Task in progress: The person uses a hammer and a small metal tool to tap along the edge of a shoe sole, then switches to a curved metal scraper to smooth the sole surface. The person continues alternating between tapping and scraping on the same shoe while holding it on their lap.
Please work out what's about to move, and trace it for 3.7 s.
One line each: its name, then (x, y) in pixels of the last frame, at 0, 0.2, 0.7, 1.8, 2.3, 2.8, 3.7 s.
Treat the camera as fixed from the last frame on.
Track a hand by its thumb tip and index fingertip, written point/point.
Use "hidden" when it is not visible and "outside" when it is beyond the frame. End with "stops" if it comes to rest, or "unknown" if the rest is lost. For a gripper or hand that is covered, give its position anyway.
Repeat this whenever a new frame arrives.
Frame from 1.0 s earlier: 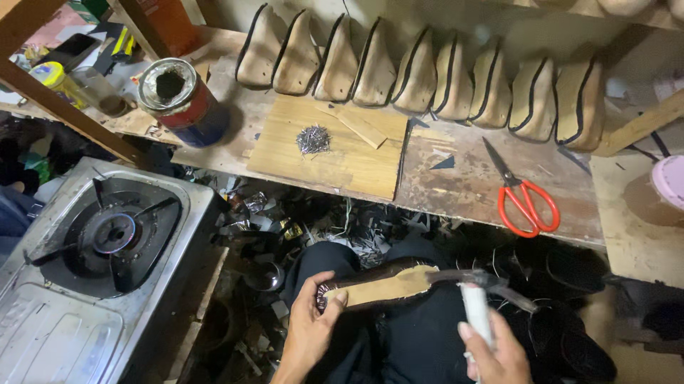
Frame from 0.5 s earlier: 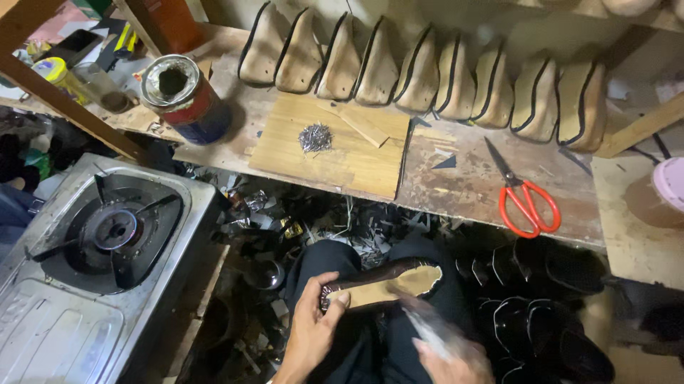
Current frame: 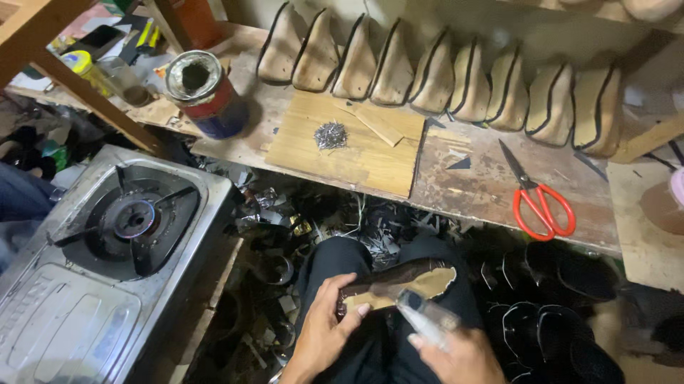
dark brown shoe with tan sole: (395, 286) (393, 296) (405, 295) (359, 281) (358, 281) (359, 295) (358, 305)
hammer with white handle: (425, 323) (479, 253) (486, 194) (493, 198) stops
red-handled scissors: (533, 194) (533, 194) (533, 194) (501, 298) (456, 358) (451, 367) (439, 366)
left hand: (361, 308)/(351, 280) (355, 317)/(349, 288) (378, 315)/(355, 293) (357, 291)/(350, 258) (359, 298)/(348, 264) (362, 317)/(354, 279) (357, 321)/(353, 287)
right hand: (417, 344)/(420, 313) (465, 273)/(484, 256) (486, 217)/(490, 192) (480, 324)/(488, 301) (467, 372)/(475, 347) (467, 377)/(476, 360) outside/(460, 355)

